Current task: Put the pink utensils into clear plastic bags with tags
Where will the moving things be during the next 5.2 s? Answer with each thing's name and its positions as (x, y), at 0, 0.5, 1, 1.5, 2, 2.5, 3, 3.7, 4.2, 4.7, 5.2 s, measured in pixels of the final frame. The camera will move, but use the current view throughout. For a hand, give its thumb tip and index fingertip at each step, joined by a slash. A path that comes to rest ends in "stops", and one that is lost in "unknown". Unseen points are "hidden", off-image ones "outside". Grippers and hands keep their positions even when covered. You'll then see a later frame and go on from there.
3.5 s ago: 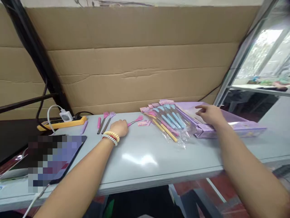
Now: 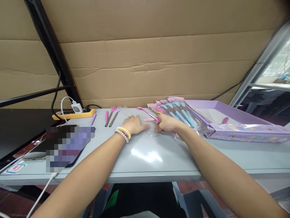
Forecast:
pink claw-headed utensil: (150, 114) (157, 100) (151, 107) (153, 110) (150, 107) (147, 108) (134, 105) (134, 100) (138, 96) (136, 100) (135, 97)
clear plastic bag: (150, 128) (139, 105) (122, 86) (111, 89) (115, 91) (129, 87) (115, 91) (128, 95) (135, 88) (135, 97) (133, 92)
left hand: (151, 125)/(139, 119) (144, 108)/(142, 116) (141, 105)/(138, 103) (129, 99)/(127, 99) (132, 101)/(130, 100) (142, 102)/(139, 101) (127, 96)/(124, 97) (141, 104)/(138, 103) (150, 110)/(148, 107) (144, 105)/(143, 107) (150, 113)/(145, 111)
right hand: (159, 132)/(159, 125) (154, 116)/(162, 114) (154, 118)/(160, 118) (154, 110)/(164, 118) (155, 110)/(157, 114) (150, 112)/(152, 116) (147, 117)/(149, 114) (146, 118)/(144, 114) (148, 116)/(149, 109) (151, 119)/(149, 117) (148, 118)/(148, 118)

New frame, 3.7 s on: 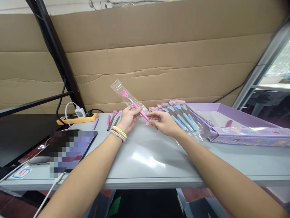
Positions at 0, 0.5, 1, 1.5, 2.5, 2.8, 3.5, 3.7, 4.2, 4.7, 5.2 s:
pink claw-headed utensil: (135, 105) (138, 100) (137, 104) (136, 101) (139, 104) (140, 104) (148, 108) (147, 109) (147, 113) (150, 115) (148, 113)
clear plastic bag: (129, 100) (136, 93) (135, 102) (134, 97) (139, 102) (143, 99) (151, 104) (152, 106) (151, 110) (155, 112) (155, 111)
small pink tag: (149, 124) (149, 124) (149, 124) (149, 124) (149, 124) (149, 124) (152, 127) (152, 129) (156, 108) (174, 104) (179, 103)
left hand: (142, 108)/(139, 107) (151, 114)/(149, 111) (145, 109)/(144, 111) (151, 117)/(146, 115) (140, 121)/(141, 115) (135, 121)/(138, 116) (135, 122)/(139, 118) (135, 123)/(139, 118) (134, 123)/(138, 120) (133, 123)/(140, 120) (131, 121)/(137, 118)
right hand: (148, 122)/(145, 117) (149, 120)/(150, 113) (152, 123)/(150, 120) (150, 122)/(149, 122) (158, 118)/(156, 117) (151, 125)/(150, 125) (151, 129)/(155, 127) (153, 133)/(156, 130) (161, 113)/(162, 118) (172, 110)/(174, 111) (178, 107)/(181, 104)

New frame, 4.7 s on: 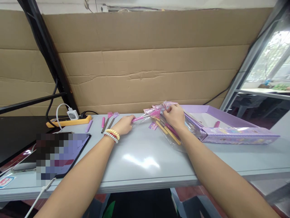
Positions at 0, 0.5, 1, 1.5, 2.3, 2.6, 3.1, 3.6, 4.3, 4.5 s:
pink claw-headed utensil: (145, 117) (143, 115) (142, 116) (143, 116) (143, 115) (143, 116) (147, 120) (144, 114) (144, 114) (146, 111)
clear plastic bag: (150, 114) (150, 113) (149, 113) (148, 114) (148, 113) (148, 114) (151, 117) (144, 113) (143, 113) (144, 109)
small pink tag: (167, 107) (172, 105) (172, 106) (169, 107) (167, 106) (165, 106) (169, 110) (148, 96) (135, 99) (135, 95)
left hand: (128, 125)/(135, 121) (126, 123)/(133, 120) (126, 122)/(132, 120) (126, 122)/(133, 120) (127, 123)/(133, 121) (128, 123)/(133, 122) (131, 128)/(137, 127) (141, 128)/(142, 124) (150, 125)/(148, 125) (155, 123)/(152, 123)
right hand: (166, 111)/(167, 113) (171, 109)/(174, 106) (173, 110)/(171, 105) (168, 112)/(174, 108) (166, 111)/(168, 110) (164, 108)/(166, 104) (167, 111)/(166, 110) (160, 111)/(164, 113) (144, 132)/(154, 128) (148, 128)/(154, 128)

